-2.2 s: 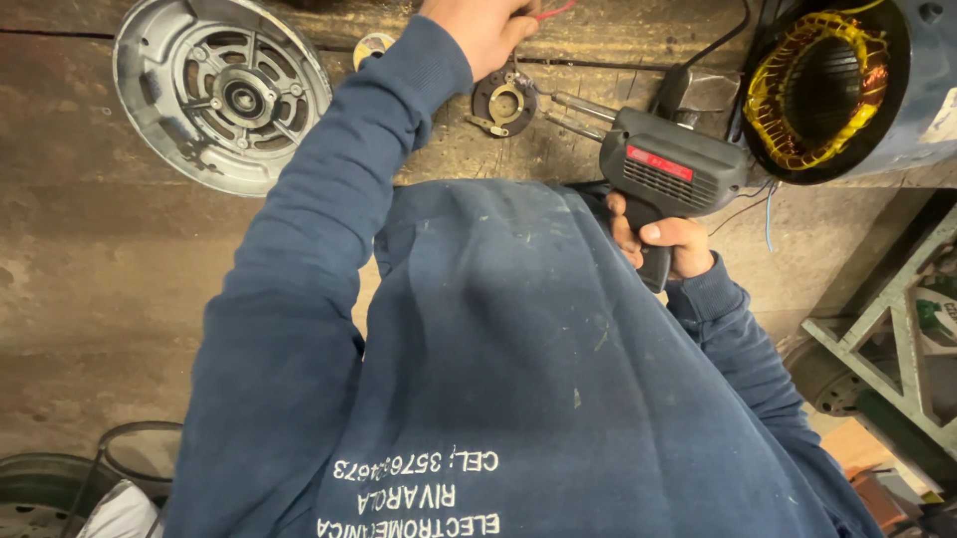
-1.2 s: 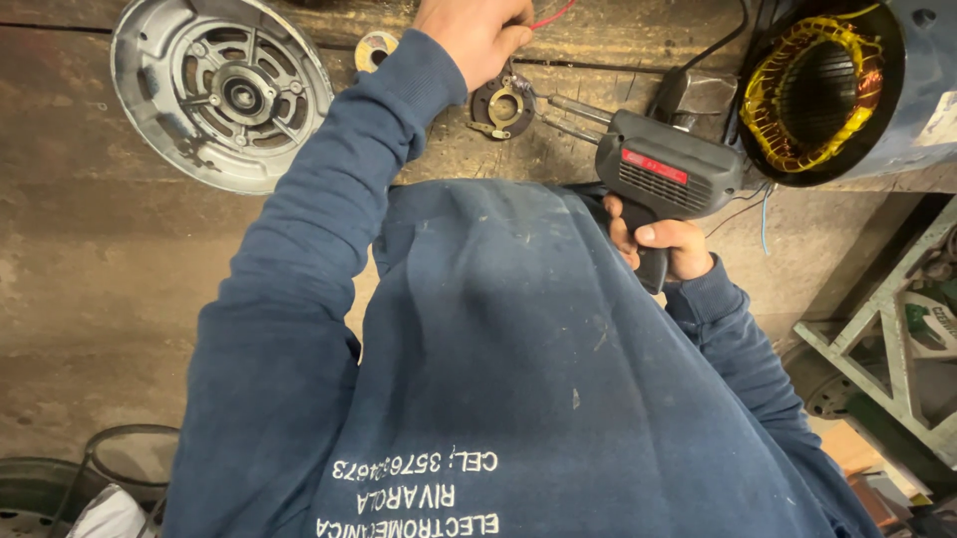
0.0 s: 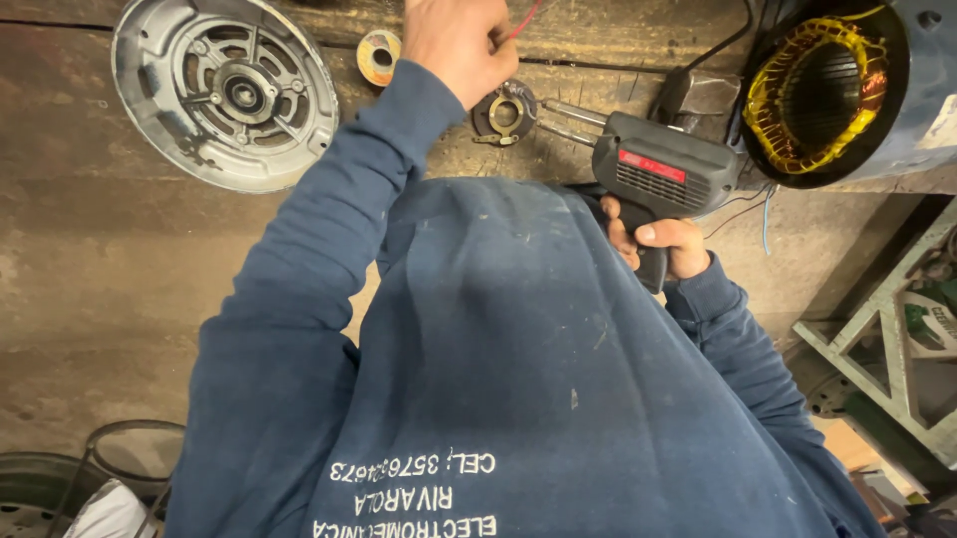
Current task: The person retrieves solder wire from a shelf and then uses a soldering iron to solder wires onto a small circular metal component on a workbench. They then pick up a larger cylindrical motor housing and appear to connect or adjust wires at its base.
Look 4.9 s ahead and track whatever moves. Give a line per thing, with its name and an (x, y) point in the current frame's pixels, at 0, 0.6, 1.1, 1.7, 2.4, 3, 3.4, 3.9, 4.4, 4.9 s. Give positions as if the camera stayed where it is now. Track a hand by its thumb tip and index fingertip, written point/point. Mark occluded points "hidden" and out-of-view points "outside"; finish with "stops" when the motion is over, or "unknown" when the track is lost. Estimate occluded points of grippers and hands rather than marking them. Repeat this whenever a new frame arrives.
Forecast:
black soldering gun: (662, 169) (660, 169) (657, 170) (656, 171) (653, 184) (653, 216) (649, 215) (650, 206) (652, 199) (651, 197)
dark round switch plate with brass ring: (504, 112) (505, 113) (508, 112) (512, 113) (518, 116) (533, 100) stops
short red wire with terminal: (526, 21) (516, 27) (511, 25) (504, 39) (479, 103) (471, 140) (468, 137) (472, 133) (499, 150) (491, 128)
left hand: (508, 45)/(493, 44) (498, 51)/(488, 50) (499, 46)/(484, 51) (492, 62)/(480, 60) (482, 122)/(471, 119) (482, 158)/(478, 151) (481, 152)/(477, 147) (483, 149)/(481, 140) (495, 156)/(494, 146) (489, 142)/(486, 137)
right hand: (648, 234)/(613, 208) (644, 235)/(611, 209) (640, 236)/(609, 211) (643, 238)/(610, 212) (643, 250)/(610, 217) (633, 282)/(614, 244) (629, 278)/(608, 243) (630, 270)/(609, 237) stops

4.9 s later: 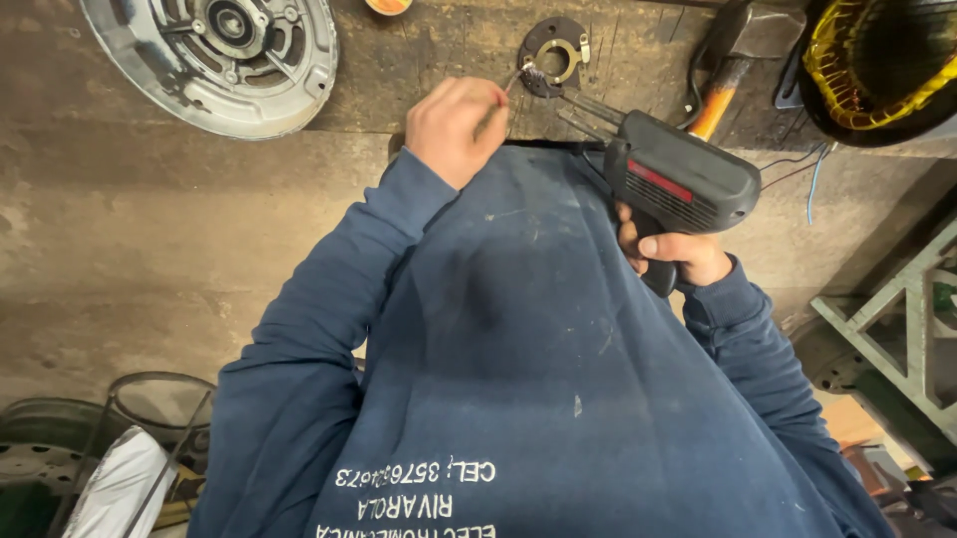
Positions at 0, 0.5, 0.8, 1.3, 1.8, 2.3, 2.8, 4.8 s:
black soldering gun: (679, 175) (680, 173) (680, 174) (677, 174) (676, 173) (679, 179) (727, 192) (672, 179)
short red wire with terminal: (504, 90) (479, 67) (494, 78) (482, 63) (474, 56) (470, 52) hidden hidden
left hand: (501, 106)/(497, 100) (490, 89)/(486, 88) (498, 99)/(495, 90) (491, 84)/(483, 75) (487, 81)/(479, 77) (483, 75)/(477, 71) unknown
right hand: (649, 248)/(626, 212) (650, 249)/(626, 213) (650, 248)/(626, 213) (651, 248)/(626, 211) (649, 249)/(624, 212) (652, 253)/(626, 214) (679, 260)/(656, 214) (649, 251)/(621, 215)

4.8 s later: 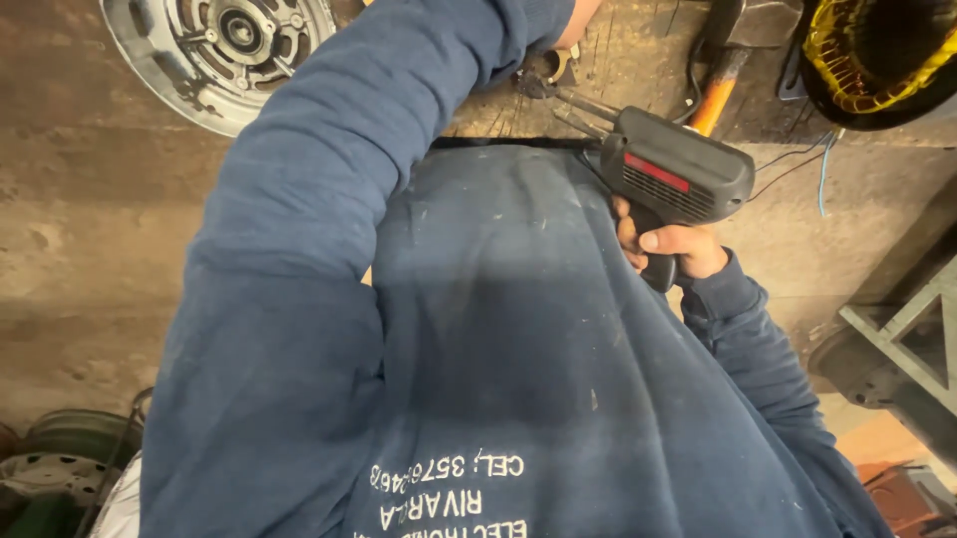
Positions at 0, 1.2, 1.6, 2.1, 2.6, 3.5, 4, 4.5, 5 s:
black soldering gun: (673, 169) (721, 208) (701, 180) (686, 141) (684, 138) (686, 138) (686, 137) (688, 141) (719, 189)
dark round switch plate with brass ring: hidden (554, 6) outside (521, 1) (521, 2) (522, 3) (521, 3) (525, 8) outside
right hand: (651, 242)/(623, 208) (687, 279)/(658, 229) (666, 256)/(643, 208) (655, 218)/(629, 178) (652, 217)/(626, 180) (656, 214)/(630, 177) (657, 214)/(628, 178) (658, 221)/(630, 183) (664, 264)/(658, 203)

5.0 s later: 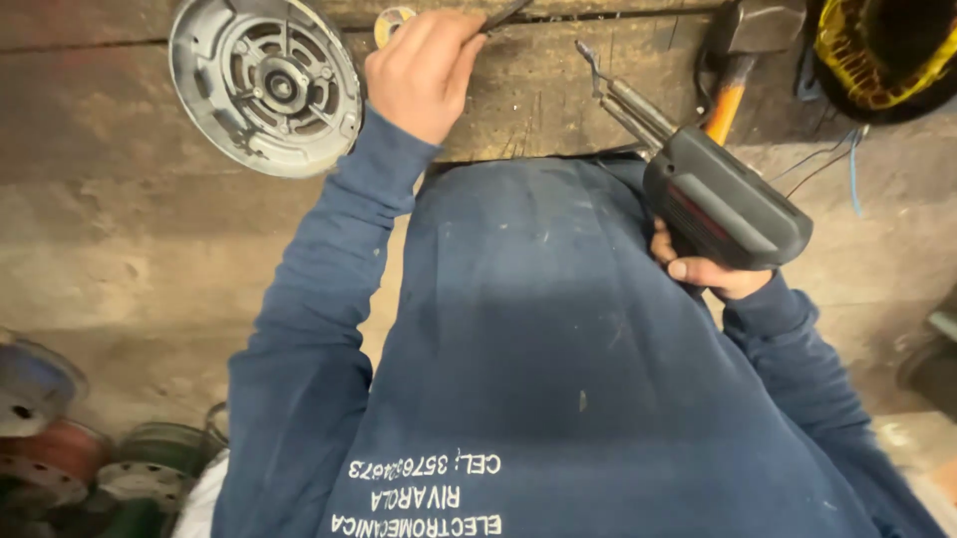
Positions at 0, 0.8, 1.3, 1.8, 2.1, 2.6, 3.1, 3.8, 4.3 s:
black soldering gun: (724, 200) (749, 234) (750, 246) (745, 238) (745, 239) (741, 238) (737, 234) (737, 231) (740, 227)
dark round switch plate with brass ring: (504, 15) (532, 61) (526, 43) (528, 35) (529, 35) (532, 33) (529, 31) (539, 35) (535, 36)
left hand: (473, 51)/(472, 35) (478, 66)/(481, 55) (474, 57)/(475, 43) (476, 57)/(473, 35) (478, 55)/(475, 33) (482, 58)/(480, 36) (478, 58)/(479, 33) (500, 83)/(496, 48) (496, 77)/(492, 33)
right hand: (673, 277)/(664, 217) (670, 286)/(682, 217) (680, 310)/(674, 253) (681, 298)/(678, 222) (685, 299)/(679, 213) (678, 299)/(671, 230) (675, 302)/(663, 250) stops

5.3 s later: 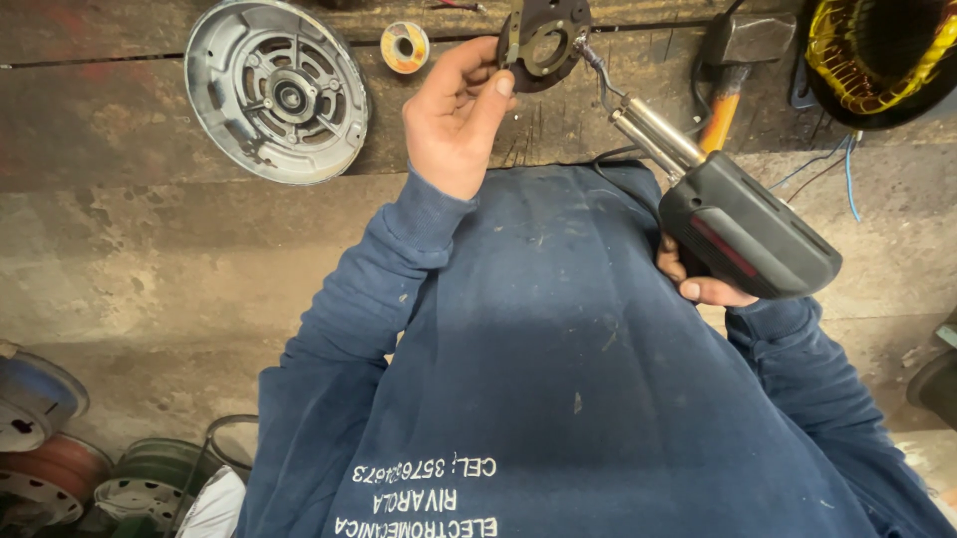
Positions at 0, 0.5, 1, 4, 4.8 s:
dark round switch plate with brass ring: (543, 42) (538, 41) (539, 39) (522, 47) (519, 45)
left hand: (505, 80)/(498, 41) (501, 80)/(496, 42) (496, 75)/(494, 38) (475, 37)/(490, 17) (471, 34)/(485, 18)

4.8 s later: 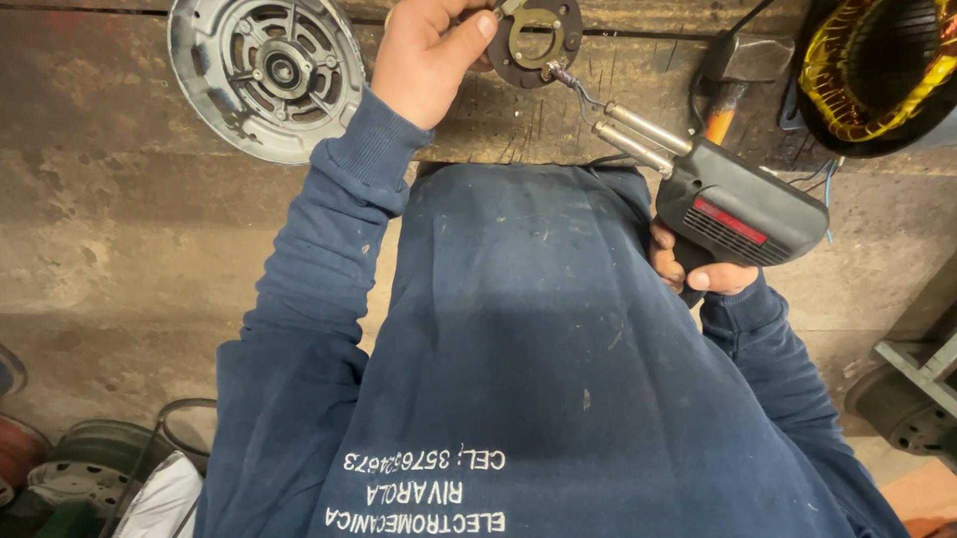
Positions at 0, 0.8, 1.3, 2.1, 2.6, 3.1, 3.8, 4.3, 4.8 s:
black soldering gun: hidden (735, 205) (734, 204) (735, 204) (744, 230) (740, 222) (740, 213) (733, 214) (735, 203)
dark round switch plate with brass ring: (534, 37) (531, 38) (529, 39) (531, 41) (518, 15) (492, 48) (556, 120) (556, 128) (496, 64)
left hand: (487, 20)/(502, 6) (485, 21)/(501, 4) (485, 25)/(503, 3) (484, 26)/(500, 4) (463, 34)/(464, 4) (457, 77)/(470, 47) (495, 129)/(505, 101) (492, 139)/(503, 106) (468, 78)/(469, 59)

